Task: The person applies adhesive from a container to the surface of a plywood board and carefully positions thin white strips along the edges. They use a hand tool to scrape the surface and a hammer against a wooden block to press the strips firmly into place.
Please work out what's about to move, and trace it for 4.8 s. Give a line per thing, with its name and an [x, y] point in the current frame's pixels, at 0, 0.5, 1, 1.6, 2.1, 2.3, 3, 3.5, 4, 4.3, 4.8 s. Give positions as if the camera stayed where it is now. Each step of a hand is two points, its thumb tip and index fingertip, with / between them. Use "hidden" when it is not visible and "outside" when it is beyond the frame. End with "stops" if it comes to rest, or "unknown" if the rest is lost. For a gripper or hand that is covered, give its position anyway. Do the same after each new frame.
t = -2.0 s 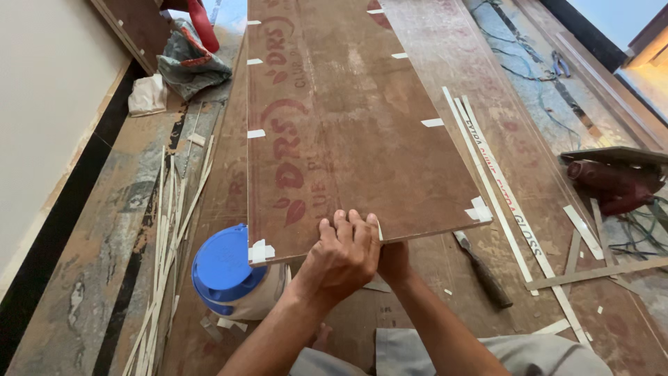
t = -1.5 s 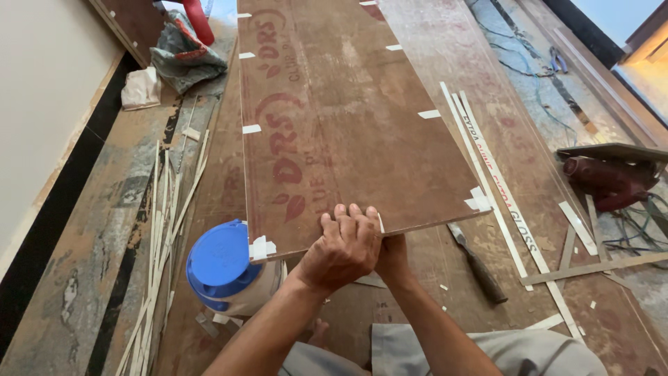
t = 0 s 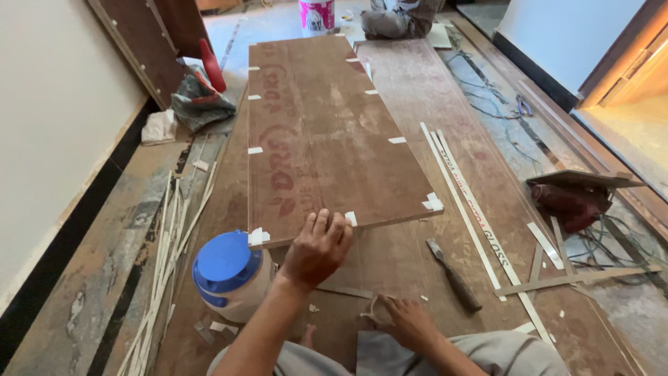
brown plywood board with red print and tape tabs: [318, 120] [315, 120] [320, 120] [317, 115] [318, 115] [314, 116] [318, 127] [341, 133] [354, 133] [344, 138] [340, 136]
left hand: [345, 231]/[344, 219] [304, 243]/[305, 224] [321, 251]/[304, 227] [256, 255]/[245, 245] [264, 261]/[246, 244] [251, 252]/[239, 241] [291, 201]/[281, 203] [383, 215]/[362, 218] [381, 220]/[362, 217] stops
right hand: [381, 329]/[383, 295] [409, 232]/[421, 215] [416, 230]/[440, 202] [438, 219]/[443, 214] [436, 222]/[449, 214] [419, 230]/[456, 210] [324, 282]/[345, 232] [438, 284]/[461, 250] [417, 283]/[448, 249] [478, 223]/[481, 204] [502, 204]/[503, 185]

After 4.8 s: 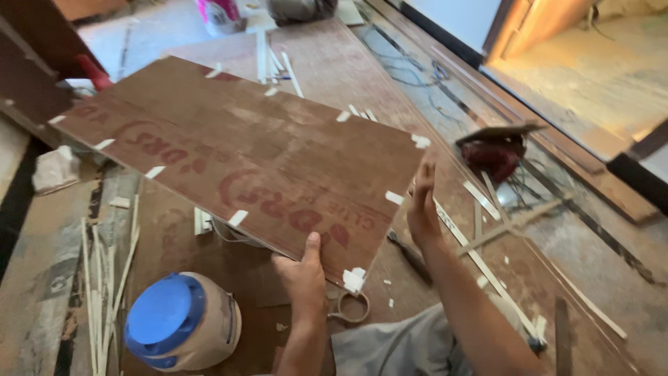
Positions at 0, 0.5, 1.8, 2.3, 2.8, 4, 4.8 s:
brown plywood board with red print and tape tabs: [245, 148] [254, 151] [233, 157] [237, 162] [237, 136] [222, 151] [227, 164]
left hand: [314, 234]/[292, 233] [308, 233]/[286, 233] [308, 232]/[286, 235] [248, 224]/[230, 239] [106, 202]/[120, 216] [111, 324]/[149, 275] [209, 321]/[192, 314]
right hand: [429, 181]/[428, 158] [416, 163]/[421, 162] [370, 267]/[416, 222] [345, 275]/[341, 263] [420, 177]/[435, 154] [265, 259]/[294, 214] [385, 211]/[384, 190]

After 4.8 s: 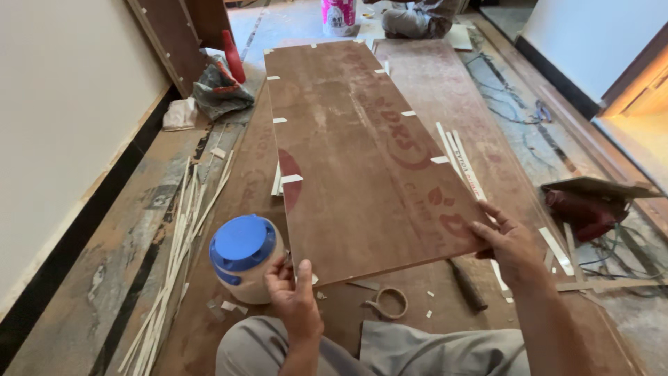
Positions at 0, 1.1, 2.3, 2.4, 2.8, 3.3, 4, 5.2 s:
brown plywood board with red print and tape tabs: [350, 141] [356, 131] [363, 158] [356, 158] [354, 144] stops
white marble-patterned edge strip with brown back: [595, 284] [595, 284] [595, 284] [595, 284] [595, 284] [601, 281] [550, 313] [391, 254]
left hand: [303, 262]/[288, 253] [287, 285]/[273, 260] [291, 277]/[287, 269] [282, 281]/[283, 276] [302, 295]/[291, 286] [371, 312]/[358, 294] [422, 317]/[412, 302] [285, 275]/[276, 274]
right hand: [476, 223]/[477, 204] [494, 249]/[489, 227] [442, 333]/[443, 316] [437, 329]/[438, 310] [464, 293]/[455, 296] [530, 291]/[527, 288] [466, 326]/[465, 305] [464, 255]/[457, 238]

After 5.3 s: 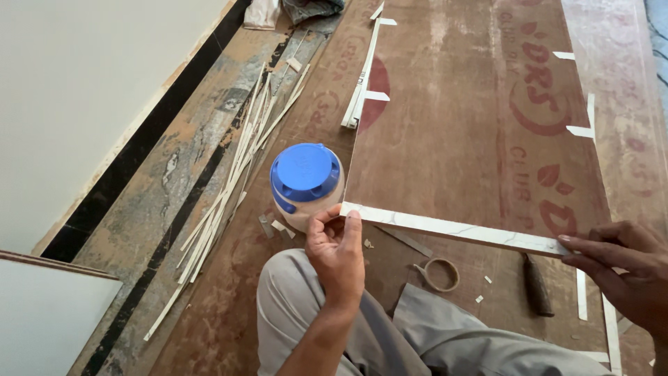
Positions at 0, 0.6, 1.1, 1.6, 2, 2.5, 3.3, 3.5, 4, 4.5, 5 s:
white marble-patterned edge strip with brown back: [511, 239] [536, 239] [624, 233] [655, 242] [548, 237] [532, 235] stops
left hand: [353, 213]/[343, 209] [359, 214]/[354, 197] [349, 212]/[350, 197] [353, 216]/[351, 200] [357, 222]/[352, 205] [354, 209]/[344, 206] [361, 209]/[349, 208] [361, 211]/[348, 210] [358, 208]/[350, 193] [353, 213]/[356, 195] [358, 204]/[350, 193]
right hand: [568, 256]/[569, 235] [573, 258]/[572, 234] [616, 265]/[615, 253] [630, 275]/[630, 267] [624, 269]/[620, 257] [610, 249]/[604, 266] [616, 251]/[597, 278] [613, 251]/[600, 273] [618, 254]/[614, 257] [627, 261]/[626, 255] [628, 253]/[622, 254]

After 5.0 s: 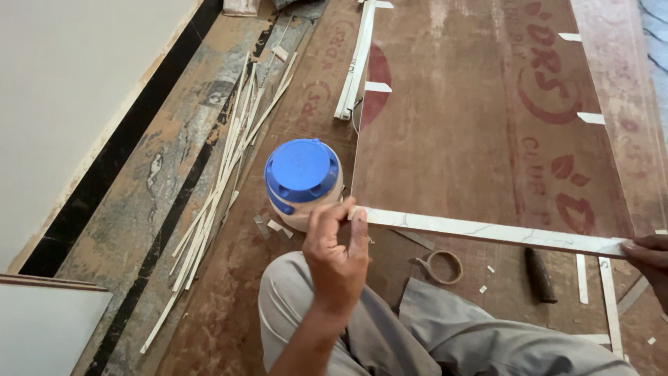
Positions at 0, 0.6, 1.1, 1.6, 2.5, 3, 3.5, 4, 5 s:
white marble-patterned edge strip with brown back: [543, 238] [544, 238] [616, 241] [653, 240] outside outside outside outside outside
yellow pencil: hidden hidden hidden hidden hidden [616, 292] [605, 271] [605, 273] [610, 293]
left hand: [361, 212]/[351, 200] [361, 215]/[347, 219] [362, 210]/[349, 201] [600, 284]/[629, 264] [627, 250]/[656, 241] [619, 250]/[658, 244] [616, 250]/[652, 241] [617, 250]/[652, 241] [607, 251]/[647, 241]
right hand: [625, 239]/[618, 240] [627, 250]/[622, 244] [635, 267]/[636, 255] [640, 261]/[642, 251] outside [614, 313]/[610, 293] [606, 286]/[600, 267] [607, 292]/[599, 275] [610, 309]/[605, 292]

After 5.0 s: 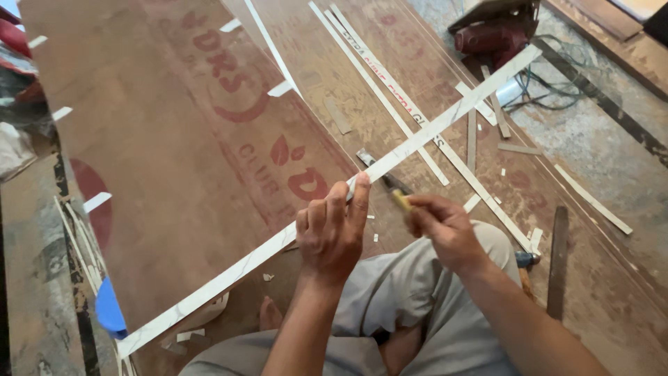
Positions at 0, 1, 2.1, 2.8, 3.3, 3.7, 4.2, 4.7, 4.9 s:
white marble-patterned edge strip with brown back: [357, 183] [343, 279] [385, 181] [367, 176] stops
yellow pencil: [404, 203] hidden hidden [363, 196] stops
chisel with dark wooden handle: [389, 181] [389, 181] [500, 204] [391, 148] [403, 151] [405, 156] [401, 153] [402, 155] [397, 151]
left hand: [346, 200]/[359, 173] [343, 300]/[330, 286] [364, 210]/[356, 198] [420, 153]/[408, 146] [423, 153]/[415, 151] [424, 159]/[415, 158] [419, 156]/[412, 157] stops
right hand: [417, 212]/[406, 200] [479, 222]/[486, 207] [533, 233]/[535, 212] [512, 240]/[518, 232] [524, 297]/[532, 285] [526, 291]/[530, 279] stops

